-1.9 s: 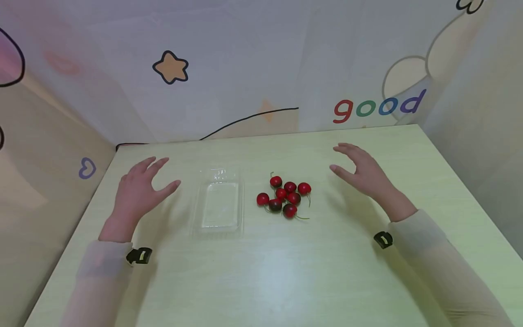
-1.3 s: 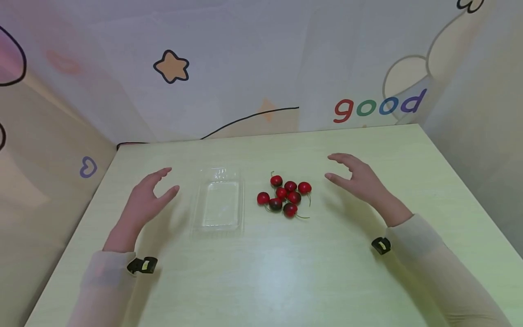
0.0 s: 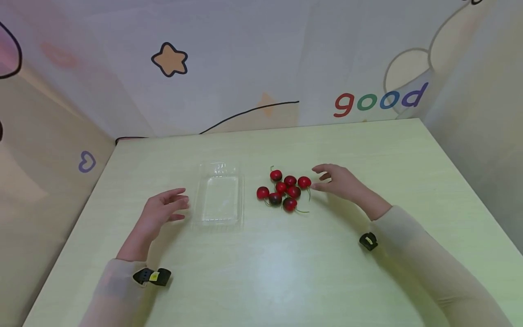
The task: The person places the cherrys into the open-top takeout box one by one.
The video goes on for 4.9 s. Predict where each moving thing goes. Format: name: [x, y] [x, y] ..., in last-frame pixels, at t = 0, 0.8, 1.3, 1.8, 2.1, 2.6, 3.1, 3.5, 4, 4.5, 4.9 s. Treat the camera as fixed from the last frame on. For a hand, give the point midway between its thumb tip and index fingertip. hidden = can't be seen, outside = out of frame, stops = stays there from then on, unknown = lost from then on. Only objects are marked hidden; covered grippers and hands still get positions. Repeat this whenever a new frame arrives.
red cherry: [304, 183] [304, 183] [304, 183] [304, 183] [305, 181] [304, 173] [294, 161] [277, 158] [259, 155] [246, 151] [235, 154]
right hand: [311, 177] [305, 182] [304, 181] [304, 181] [305, 179] [304, 172] [295, 162] [279, 159] [263, 155] [251, 153] [240, 155]

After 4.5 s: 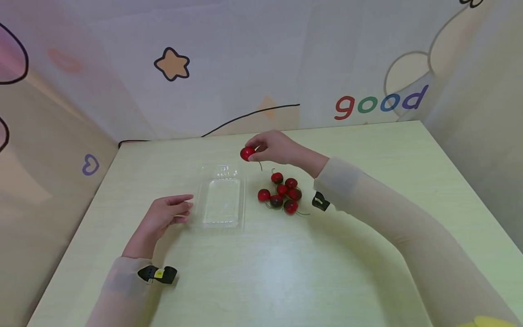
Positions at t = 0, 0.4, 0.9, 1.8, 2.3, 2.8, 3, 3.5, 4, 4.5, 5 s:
red cherry: [247, 153] [236, 157] [226, 159] [215, 176] [215, 180] stops
right hand: [252, 155] [242, 157] [231, 160] [220, 176] [221, 180] [222, 181] [222, 182] [220, 182] [220, 182] [221, 180] [221, 173]

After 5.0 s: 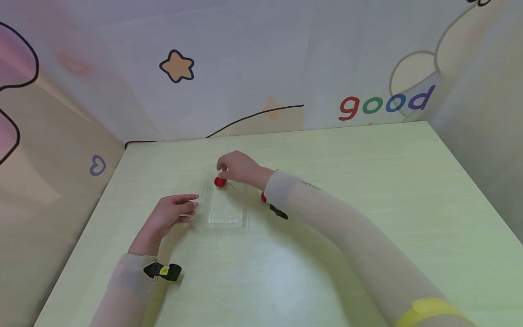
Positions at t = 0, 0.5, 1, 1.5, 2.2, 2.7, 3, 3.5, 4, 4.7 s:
right hand: [225, 173] [226, 165] [238, 165] [259, 170] [282, 183] [290, 194] [294, 201] [295, 205] stops

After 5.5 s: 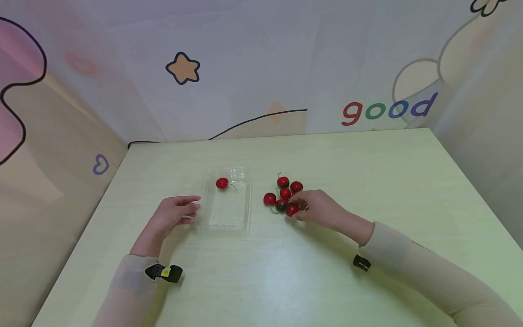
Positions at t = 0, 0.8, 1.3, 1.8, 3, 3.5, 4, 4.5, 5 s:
red cherry: [293, 210] [271, 201] [253, 194] [234, 188] [218, 190] stops
right hand: [292, 208] [273, 200] [257, 193] [238, 187] [223, 189] stops

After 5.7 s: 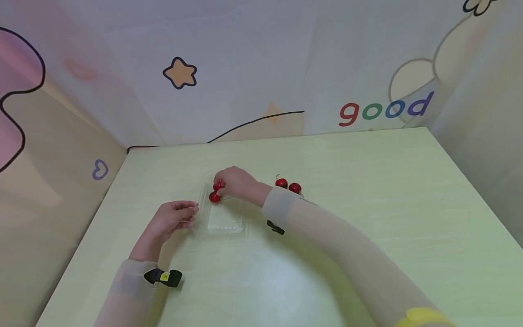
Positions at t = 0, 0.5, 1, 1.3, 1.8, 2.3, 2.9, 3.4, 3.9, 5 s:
right hand: [223, 189] [231, 179] [250, 175] [263, 175] [286, 177] [295, 180] [297, 182] [296, 183] [294, 185] [296, 181]

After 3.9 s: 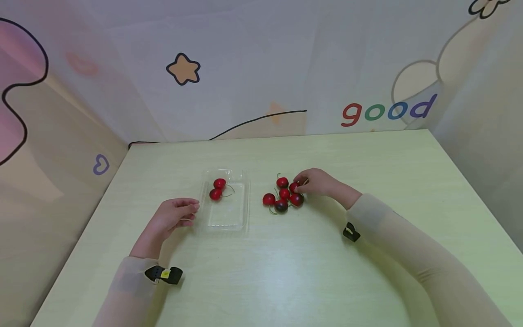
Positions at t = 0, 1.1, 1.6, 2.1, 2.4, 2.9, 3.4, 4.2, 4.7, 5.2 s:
red cherry: [295, 187] [298, 183] [296, 174] [288, 166] [281, 164] [263, 167] [247, 169] [228, 177] [219, 189] [216, 198]
right hand: [295, 185] [298, 180] [297, 173] [290, 165] [283, 163] [266, 166] [250, 169] [232, 177] [224, 188] [220, 197]

